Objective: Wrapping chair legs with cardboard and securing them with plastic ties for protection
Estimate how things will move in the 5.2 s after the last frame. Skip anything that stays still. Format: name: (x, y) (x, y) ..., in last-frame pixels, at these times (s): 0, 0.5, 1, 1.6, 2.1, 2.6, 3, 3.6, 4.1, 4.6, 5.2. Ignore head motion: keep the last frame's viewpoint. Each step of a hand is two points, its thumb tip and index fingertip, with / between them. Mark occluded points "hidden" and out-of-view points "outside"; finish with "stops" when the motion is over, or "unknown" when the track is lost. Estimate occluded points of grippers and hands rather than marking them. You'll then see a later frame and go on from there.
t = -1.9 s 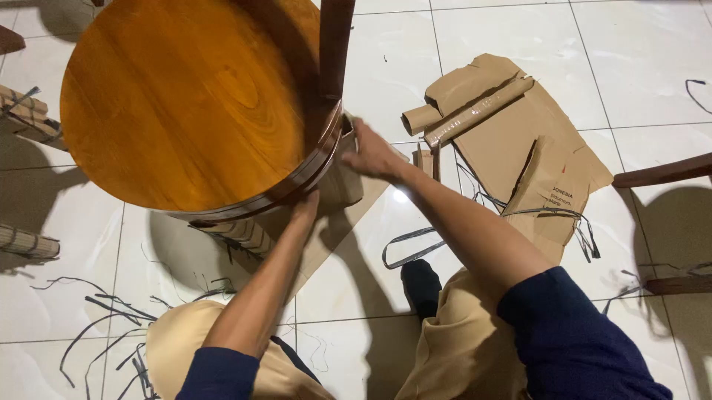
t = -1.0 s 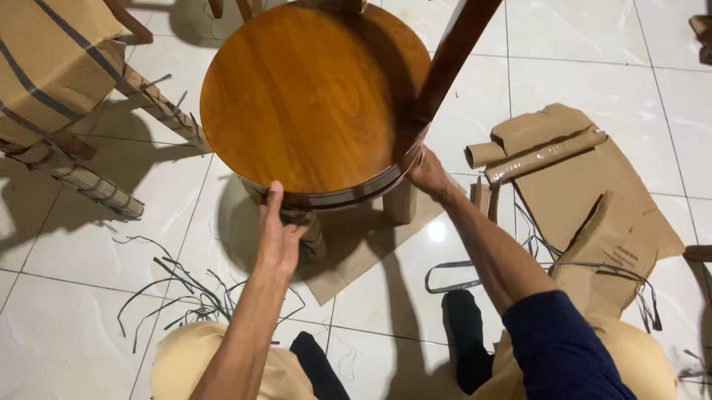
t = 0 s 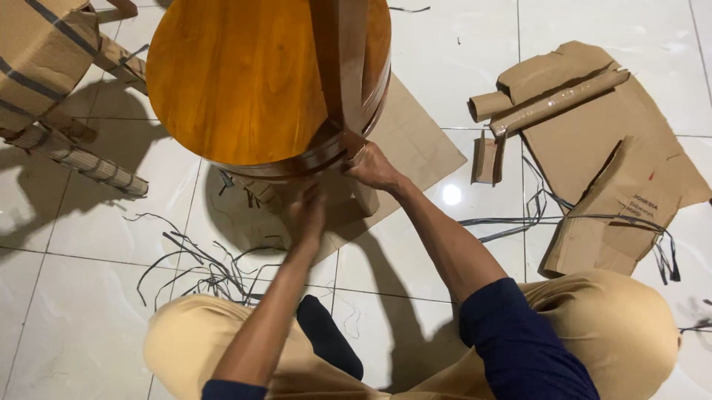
folded cardboard leg sleeve: (363, 187) (357, 177) (347, 175) (371, 176) (363, 172) (363, 174) (356, 177) (369, 170) (366, 179) (372, 189) (371, 186)
short black plastic tie: hidden hidden hidden hidden (281, 253) (263, 241) (228, 216) (302, 201) (334, 184) (371, 164) (382, 151)
left hand: (320, 189)/(307, 193) (366, 158)/(344, 154) (365, 166)/(349, 149) (346, 205)/(333, 202) (285, 254)/(270, 252) (281, 237)/(271, 237) (235, 223)/(233, 222) (302, 203)/(300, 204) (350, 183)/(339, 181) (372, 180)/(351, 159) (373, 172)/(353, 173)
right hand: (336, 168)/(340, 163) (337, 178)/(353, 138) (343, 173)/(351, 149) (371, 178)/(365, 161) (350, 160)/(347, 143) (349, 166)/(347, 148) (340, 165)/(338, 148) (362, 177)/(360, 158) (365, 183)/(370, 167) (371, 175)/(366, 160) (389, 146)/(380, 149)

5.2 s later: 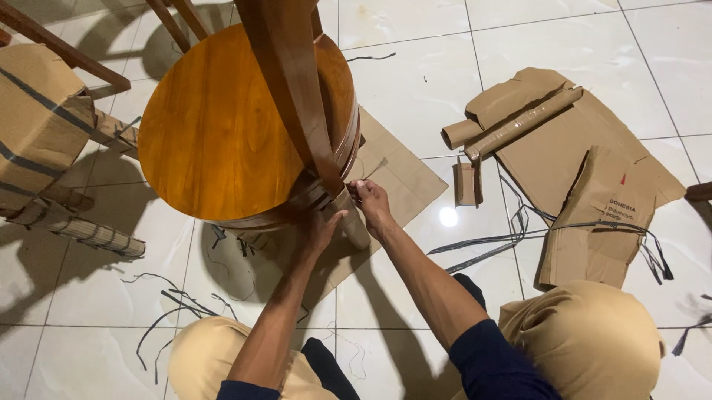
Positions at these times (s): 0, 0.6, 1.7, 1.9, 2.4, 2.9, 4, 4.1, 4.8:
short black plastic tie: (354, 187) (338, 201) (340, 204) (339, 206) (340, 206) (340, 198) (340, 200) (340, 200) (333, 203)
left hand: (348, 208)/(331, 210) (329, 224)/(329, 227) (332, 206)/(339, 209) (329, 214)/(338, 209) (341, 203)/(342, 214) (323, 212)/(320, 213) (320, 215)/(315, 211) (319, 215)/(315, 211) (319, 215)/(316, 217)
right hand: (359, 182)/(351, 185) (346, 199)/(340, 200) (346, 206)/(339, 205) (343, 207)/(340, 205) (342, 208)/(339, 210) (354, 187)/(353, 191) (345, 196)/(346, 204) (344, 196)/(346, 203) (341, 201)/(338, 201)

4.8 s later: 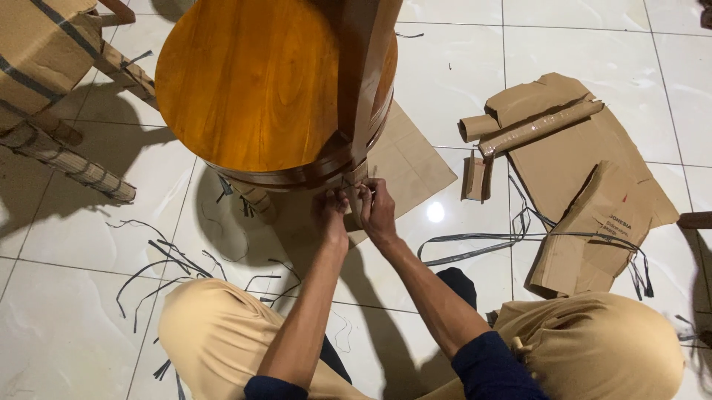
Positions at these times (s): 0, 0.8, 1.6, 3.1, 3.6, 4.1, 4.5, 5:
short black plastic tie: hidden hidden hidden hidden hidden (262, 275) (252, 277) (320, 267)
left hand: (335, 196)/(332, 197) (342, 188)/(350, 181) (353, 188)/(359, 182) (341, 190)/(347, 202) (326, 229)/(325, 232) (279, 292)/(269, 288) (267, 283)/(254, 279) (308, 250)/(302, 238)
right hand: (366, 185)/(363, 184) (353, 191)/(348, 187) (359, 192)/(355, 188) (358, 188)/(362, 191) (372, 245)/(377, 241) (372, 266)/(383, 253) (369, 272)/(377, 256) (312, 246)/(313, 249)

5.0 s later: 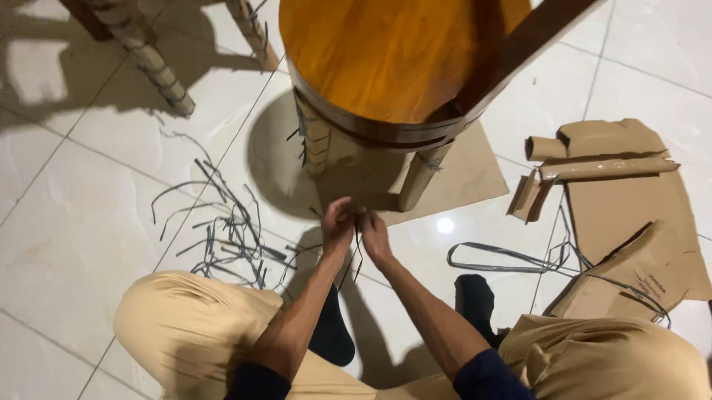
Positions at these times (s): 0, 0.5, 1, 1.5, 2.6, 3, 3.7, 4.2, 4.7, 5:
short black plastic tie: (357, 236) (383, 224) (406, 199) (411, 194) (408, 196) (419, 177) (413, 199) stops
left hand: (354, 215)/(351, 201) (363, 197)/(360, 194) (374, 187)/(373, 188) (374, 185)/(375, 182) (402, 198)/(397, 198) (376, 179)/(372, 181) (394, 179)/(392, 189) (384, 189)/(385, 191) (392, 195)/(390, 200) (396, 204)/(395, 203)
right hand: (362, 211)/(357, 216) (426, 234)/(421, 231) (418, 193)/(412, 189) (425, 193)/(421, 199) (424, 189)/(424, 185) (441, 183)/(434, 180) (419, 185)/(415, 182) (430, 191)/(426, 188) (430, 199)/(422, 192) (425, 197)/(422, 193)

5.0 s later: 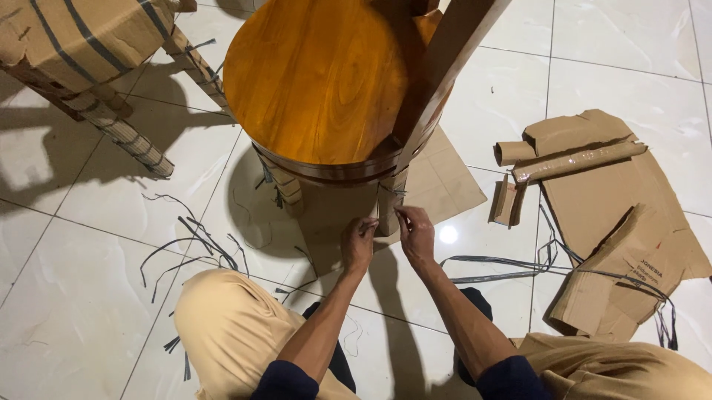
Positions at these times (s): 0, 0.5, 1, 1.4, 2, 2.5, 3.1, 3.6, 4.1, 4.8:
short black plastic tie: (388, 216) (385, 218) (390, 217) (388, 222) (385, 212) (385, 213) (387, 211) (387, 201) (389, 202) (390, 216)
left hand: (374, 224)/(374, 223) (377, 230)/(377, 229) (379, 225)/(380, 224) (390, 233)/(390, 234) (373, 210)/(385, 201) (379, 212)/(376, 218) (385, 209)/(382, 219) (363, 202)/(360, 205) (370, 207)/(372, 220) (381, 200)/(375, 212)
right hand: (399, 213)/(395, 209) (390, 210)/(390, 206) (403, 207)/(401, 205) (389, 208)/(389, 207) (388, 215)/(383, 211) (388, 218)/(386, 213) (390, 216)/(387, 215) (410, 196)/(401, 201) (409, 189)/(404, 195) (400, 211)/(396, 214)

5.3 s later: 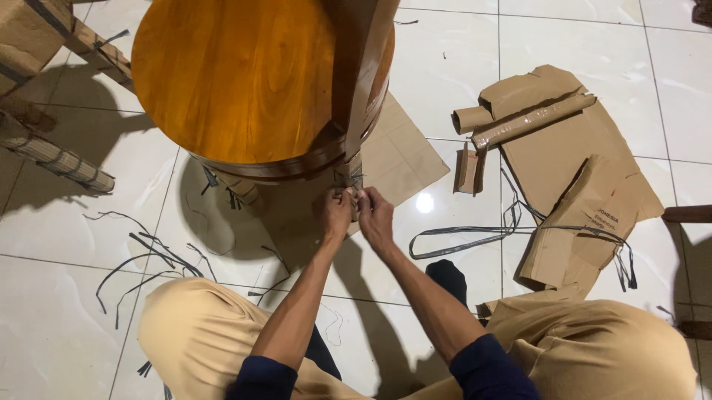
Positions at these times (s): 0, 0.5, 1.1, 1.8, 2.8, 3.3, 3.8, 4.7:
short black plastic tie: (356, 194) (356, 194) (357, 195) (353, 189) (348, 188) (353, 185) (363, 167) (363, 167)
left hand: (346, 190)/(346, 200) (350, 194)/(349, 195) (350, 192)/(346, 197) (352, 195)/(352, 201) (341, 191)/(339, 193) (339, 188)/(333, 189) (300, 254)/(297, 249) (250, 278)/(235, 278)
right hand: (363, 192)/(355, 199) (354, 194)/(350, 202) (357, 196)/(354, 193) (357, 188)/(353, 190) (354, 187)/(355, 191) (369, 186)/(365, 192) (367, 248)/(367, 248) (359, 259)/(361, 259)

